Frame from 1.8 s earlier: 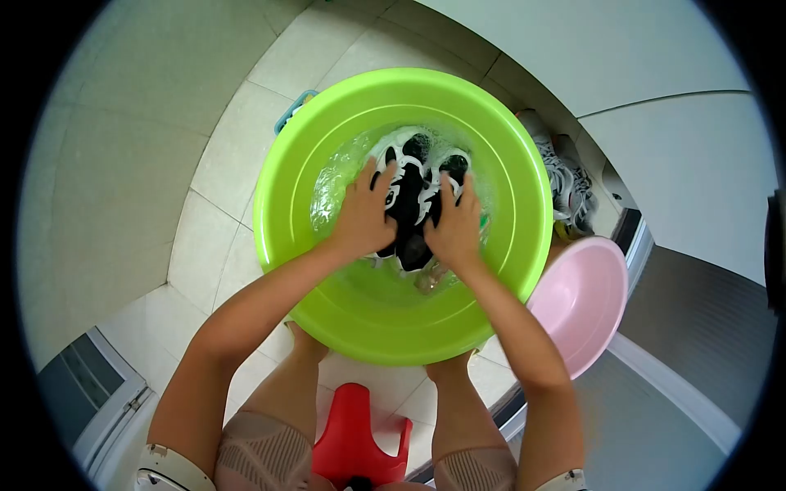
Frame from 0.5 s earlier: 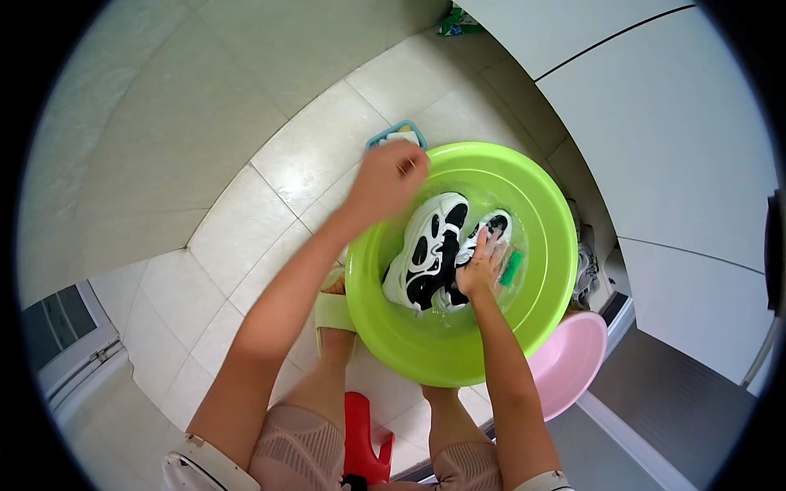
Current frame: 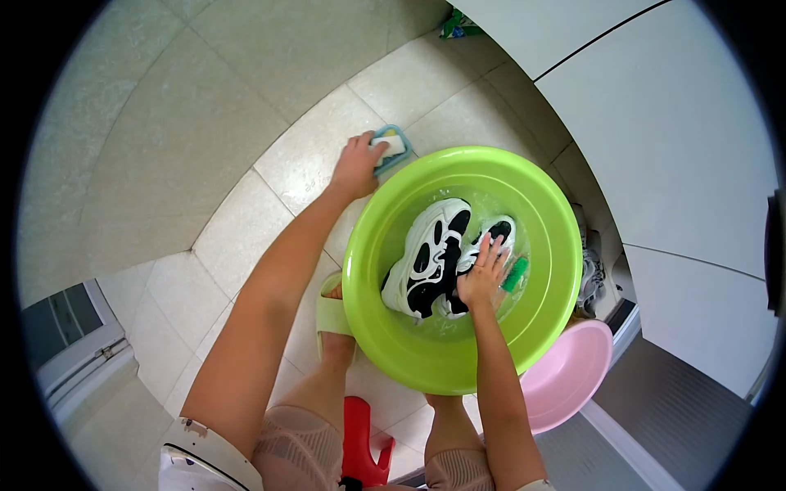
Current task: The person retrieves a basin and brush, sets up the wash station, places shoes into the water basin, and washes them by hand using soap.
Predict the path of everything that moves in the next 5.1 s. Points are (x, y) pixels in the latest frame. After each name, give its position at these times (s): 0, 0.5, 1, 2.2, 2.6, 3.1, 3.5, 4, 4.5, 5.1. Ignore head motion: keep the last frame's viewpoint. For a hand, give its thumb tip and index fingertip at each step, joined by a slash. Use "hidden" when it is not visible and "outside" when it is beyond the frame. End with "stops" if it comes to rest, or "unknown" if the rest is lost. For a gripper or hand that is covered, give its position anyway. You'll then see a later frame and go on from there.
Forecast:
black and white sneaker: (481, 260) (481, 263) (485, 266) (486, 257) (494, 261) (489, 265) (496, 280) (485, 284) (491, 284) (496, 279)
blue soap dish with soap: (387, 150) (361, 153) (368, 155) stops
small white soap bar: hidden (355, 161) (354, 143) hidden (498, 304) hidden hidden hidden hidden hidden
left hand: (379, 174)/(385, 145) (357, 172)/(349, 150) (363, 143)/(354, 134) (472, 272)/(478, 277) (475, 274)/(472, 276) (477, 263)/(475, 263) (496, 267)/(501, 266) (511, 272)/(512, 259) (489, 280)/(491, 271) (488, 283)/(488, 274)
right hand: (466, 274)/(490, 234) (469, 271)/(488, 233) (480, 267)/(486, 250) (490, 285)/(491, 277) (499, 287)/(499, 277) (492, 285)/(492, 279) (488, 288)/(499, 277) (496, 270)/(505, 264) (523, 273)/(519, 274) (515, 272)/(513, 270)

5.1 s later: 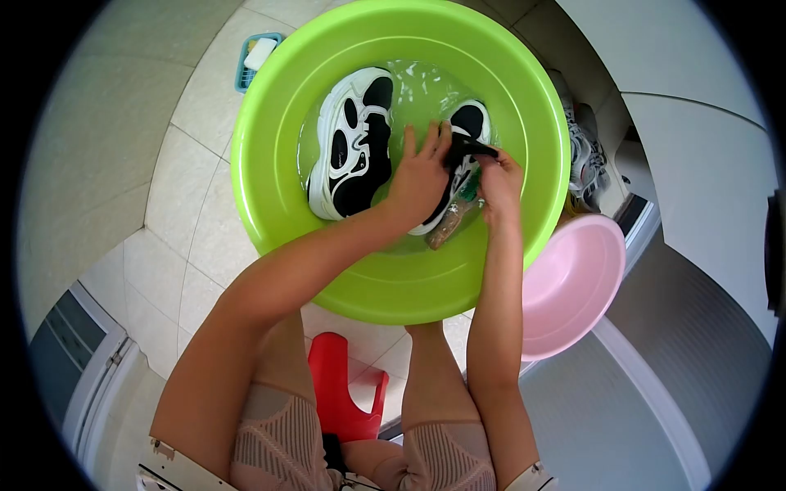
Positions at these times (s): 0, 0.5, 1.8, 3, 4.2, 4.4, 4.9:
black and white sneaker: (452, 166) (444, 168) (434, 178) (427, 186) (431, 187) (442, 182) (417, 147)
small white soap bar: hidden hidden hidden hidden (471, 202) (491, 205) (511, 171)
left hand: (442, 172)/(441, 161) (423, 171)/(428, 166) (403, 211)/(409, 194) (385, 199)/(403, 193) (402, 184)/(400, 189) (416, 173)/(412, 167) (403, 174)/(394, 122)
right hand: (476, 153)/(474, 152) (472, 153)/(474, 149) (469, 143)/(467, 178) (454, 212)/(446, 184) (443, 196)/(457, 191) (463, 193)/(475, 184) (492, 144)/(494, 141)

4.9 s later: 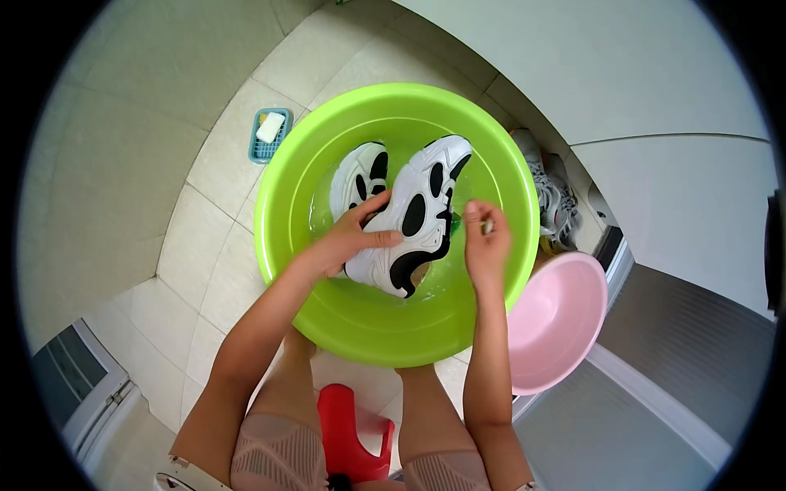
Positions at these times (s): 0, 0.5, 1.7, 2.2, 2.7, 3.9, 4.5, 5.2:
black and white sneaker: (411, 215) (399, 227) (447, 334) (422, 452) (525, 314) hidden outside hidden
small white soap bar: (486, 227) hidden (604, 220) hidden hidden hidden hidden hidden
left hand: (402, 237)/(391, 195) (397, 248)/(386, 208) (468, 447)/(430, 229) outside/(359, 453) (465, 465)/(540, 413) unknown
right hand: (470, 207)/(471, 204) (424, 166)/(435, 138) (617, 223)/(627, 149) (719, 165)/(653, 83) (639, 194)/(616, 120) unknown

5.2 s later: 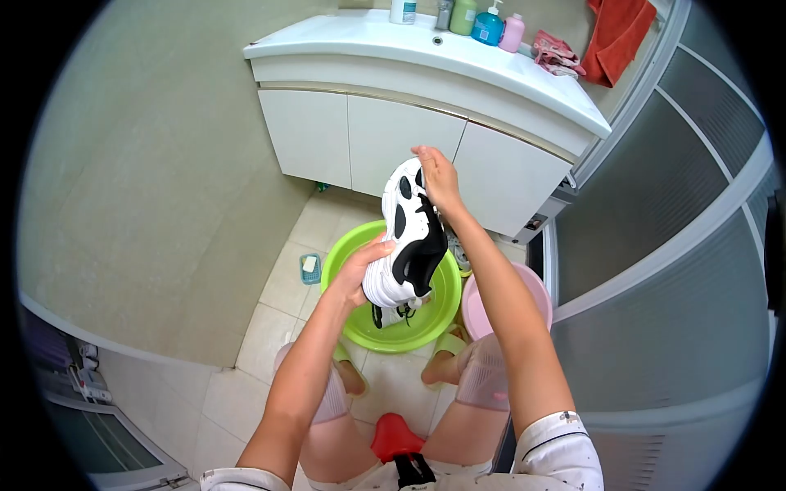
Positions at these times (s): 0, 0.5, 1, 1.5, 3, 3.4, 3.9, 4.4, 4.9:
black and white sneaker: (407, 233) (411, 236) (418, 246) (434, 233) (409, 234) stops
small white soap bar: hidden (451, 203) (467, 206) (481, 209) hidden hidden hidden hidden (411, 233)
left hand: (391, 241)/(406, 229) (389, 232)/(422, 238) (395, 233)/(415, 235) (443, 264)/(422, 227) (391, 246)/(387, 224) (391, 239)/(388, 221) (376, 226)/(383, 224) (365, 220)/(386, 235) (375, 224)/(387, 225)
right hand: (420, 149)/(417, 148) (439, 192)/(447, 182) (446, 202)/(448, 204) (474, 197)/(478, 195) (441, 210)/(433, 198) (438, 210)/(432, 191) (428, 216)/(423, 199) (396, 239)/(388, 218) (392, 230)/(408, 219)

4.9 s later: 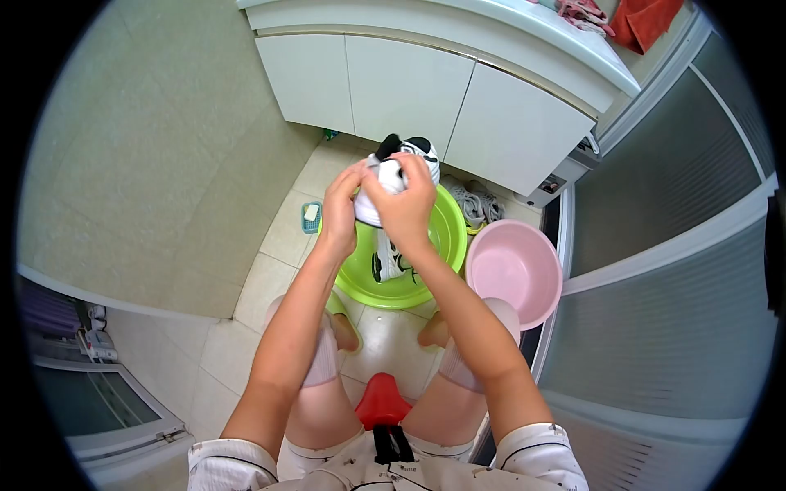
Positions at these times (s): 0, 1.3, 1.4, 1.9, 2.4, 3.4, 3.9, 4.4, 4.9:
black and white sneaker: (393, 178) (392, 157) (392, 163) (390, 184) (377, 174) (397, 174) (375, 164) (371, 168) (374, 182)
left hand: (354, 167)/(370, 168) (384, 167)/(365, 151) (385, 166)/(367, 151) (373, 174)/(382, 164) (346, 166)/(370, 165) (388, 180)/(378, 149) (333, 160)/(360, 155) (340, 163)/(369, 160) (350, 170)/(380, 160)
right hand: (369, 172)/(390, 162) (384, 177)/(389, 149) (393, 171)/(389, 150) (381, 182)/(381, 156) (357, 202)/(361, 168) (405, 154)/(406, 158) (333, 215)/(338, 179) (350, 192)/(356, 177) (393, 155)/(393, 156)

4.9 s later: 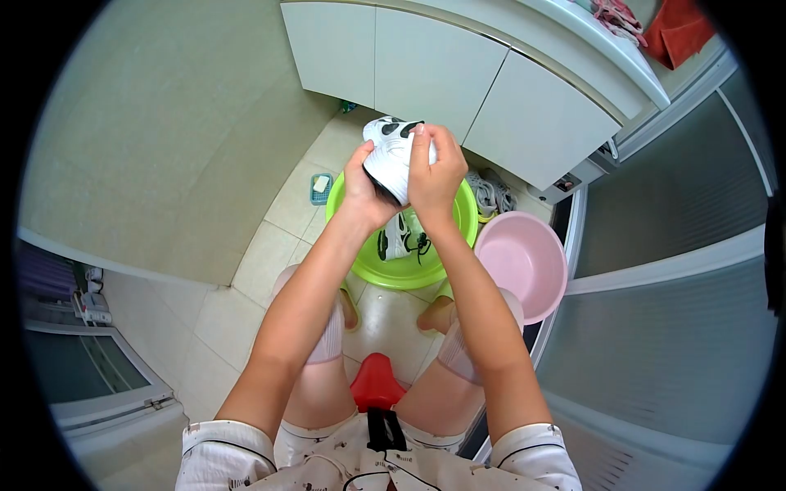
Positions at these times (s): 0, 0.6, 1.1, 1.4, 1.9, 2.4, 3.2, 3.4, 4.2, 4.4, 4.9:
black and white sneaker: (395, 157) (409, 158) (388, 136) (382, 142) (401, 150) (418, 155) (421, 154) (416, 157) (416, 156) (415, 153) (424, 152)
left hand: (372, 142)/(404, 135) (396, 140)/(417, 145) (390, 140)/(377, 136) (389, 142)/(348, 141) (379, 140)/(406, 144) (387, 136)/(407, 136) (383, 137)/(398, 138) (376, 140)/(399, 142) (387, 148)/(399, 145) (380, 146)/(397, 144) (374, 150)/(395, 140)
right hand: (421, 130)/(420, 132) (424, 126)/(435, 125) (410, 137)/(449, 127) (451, 144)/(429, 139) (428, 127)/(426, 115) (461, 130)/(449, 119) (417, 133)/(433, 108) (460, 126)/(465, 116) (421, 140)/(435, 120) (402, 145)/(421, 117) (476, 122)/(483, 113)

